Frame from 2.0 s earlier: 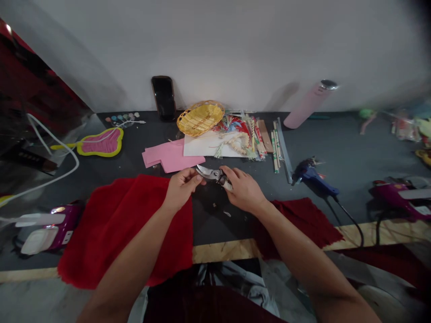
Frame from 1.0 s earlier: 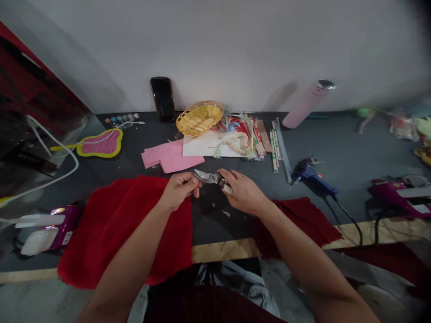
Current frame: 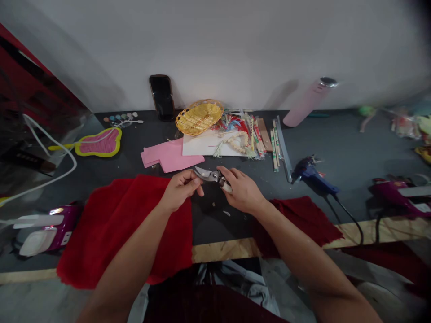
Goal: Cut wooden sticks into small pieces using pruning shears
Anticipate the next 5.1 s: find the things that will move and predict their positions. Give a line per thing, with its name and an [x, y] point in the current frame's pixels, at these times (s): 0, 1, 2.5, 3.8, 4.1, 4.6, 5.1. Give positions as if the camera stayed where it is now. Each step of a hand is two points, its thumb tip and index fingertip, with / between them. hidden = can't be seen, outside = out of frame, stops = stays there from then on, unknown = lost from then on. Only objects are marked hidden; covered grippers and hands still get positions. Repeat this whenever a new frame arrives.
pruning shears: [216, 177] [216, 177] [216, 178] [217, 181] [220, 177] [218, 178] [225, 169]
right hand: [225, 188]/[218, 168] [226, 189]/[218, 167] [226, 190]/[218, 170] [227, 190]/[219, 173] [228, 187]/[221, 169] [227, 188]/[220, 167] [232, 178]/[230, 161]

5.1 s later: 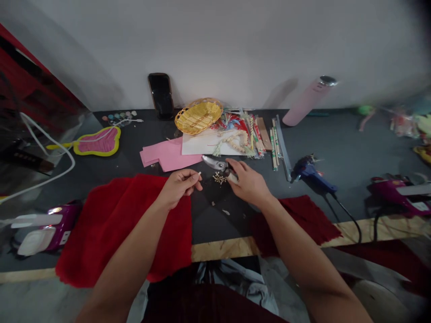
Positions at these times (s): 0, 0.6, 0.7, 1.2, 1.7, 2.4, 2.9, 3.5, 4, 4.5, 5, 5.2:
pruning shears: [224, 168] [241, 158] [237, 156] [211, 149] [211, 149] [211, 149] [245, 157] [258, 144] [218, 164] [213, 169] stops
left hand: [199, 175]/[200, 180] [198, 172]/[199, 176] [197, 171]/[198, 175] [196, 169]/[198, 174] [198, 171]/[199, 175] [205, 176]/[205, 179] [203, 175]/[204, 179] [203, 174]/[203, 177] [196, 170]/[196, 169] [198, 171]/[197, 173] stops
right hand: [230, 177]/[228, 159] [241, 166]/[245, 155] [236, 158]/[235, 149] [212, 130]/[212, 130] [214, 143]/[213, 145] [235, 167]/[228, 166] [248, 170]/[249, 170] [255, 158]/[252, 151] [234, 185]/[221, 172] [231, 187]/[219, 174] stops

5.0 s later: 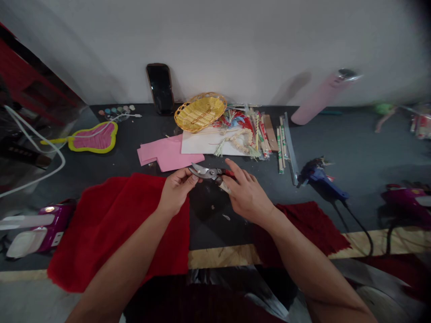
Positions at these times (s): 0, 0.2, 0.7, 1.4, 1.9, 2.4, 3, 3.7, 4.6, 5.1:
left hand: [199, 175]/[200, 178] [199, 176]/[199, 178] [196, 176]/[198, 179] [195, 177]/[197, 186] [198, 177]/[199, 181] [197, 177]/[197, 182] [198, 179]/[199, 186] [198, 178]/[195, 185] [198, 181]/[198, 186] [199, 182]/[198, 188]
right hand: [234, 192]/[222, 179] [232, 192]/[224, 177] [230, 192]/[218, 169] [231, 192]/[219, 170] [233, 190]/[221, 165] [232, 193]/[221, 171] [231, 191]/[218, 169] stops

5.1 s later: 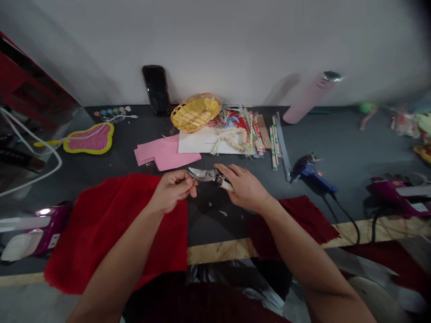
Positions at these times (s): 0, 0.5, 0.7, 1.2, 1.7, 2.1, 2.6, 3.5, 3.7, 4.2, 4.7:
pruning shears: [212, 176] [212, 177] [214, 176] [213, 176] [215, 176] [213, 175] [212, 176] [213, 176] [214, 176] [227, 163] [239, 154]
left hand: [196, 179]/[196, 185] [195, 177]/[195, 185] [197, 175]/[197, 180] [197, 179]/[194, 184] [199, 177]/[194, 182] [197, 178]/[196, 183] [198, 178]/[195, 184] [198, 176]/[198, 183] [201, 178]/[198, 182] [195, 172]/[194, 175] [197, 174]/[197, 176]
right hand: [228, 187]/[216, 165] [228, 188]/[216, 170] [229, 187]/[218, 170] [230, 187]/[216, 164] [231, 188]/[218, 170] [229, 186]/[217, 163] [228, 189]/[216, 170] [226, 188]/[216, 170] [229, 188]/[218, 171] [232, 173]/[231, 155] [239, 160]/[243, 150]

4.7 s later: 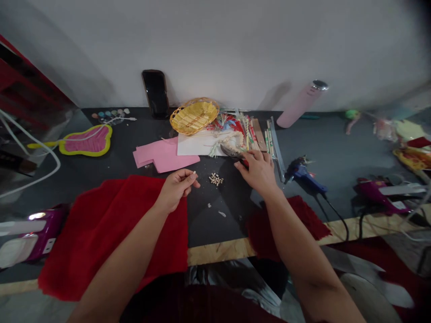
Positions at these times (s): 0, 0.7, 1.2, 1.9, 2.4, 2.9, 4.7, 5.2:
pruning shears: [238, 156] [238, 158] [238, 159] [238, 159] [241, 159] [292, 143] [294, 142] [290, 141]
left hand: [197, 175]/[197, 177] [197, 173]/[196, 177] [201, 177]/[199, 179] [201, 179]/[201, 180] [198, 181]/[198, 181] [199, 180]/[199, 180] [227, 126]/[223, 128] unknown
right hand: [237, 161]/[240, 152] [213, 128]/[213, 127] [221, 175]/[213, 177] [241, 165]/[234, 163] [240, 168]/[242, 167] [275, 146]/[290, 138] [264, 150]/[269, 148] [265, 149]/[267, 147]

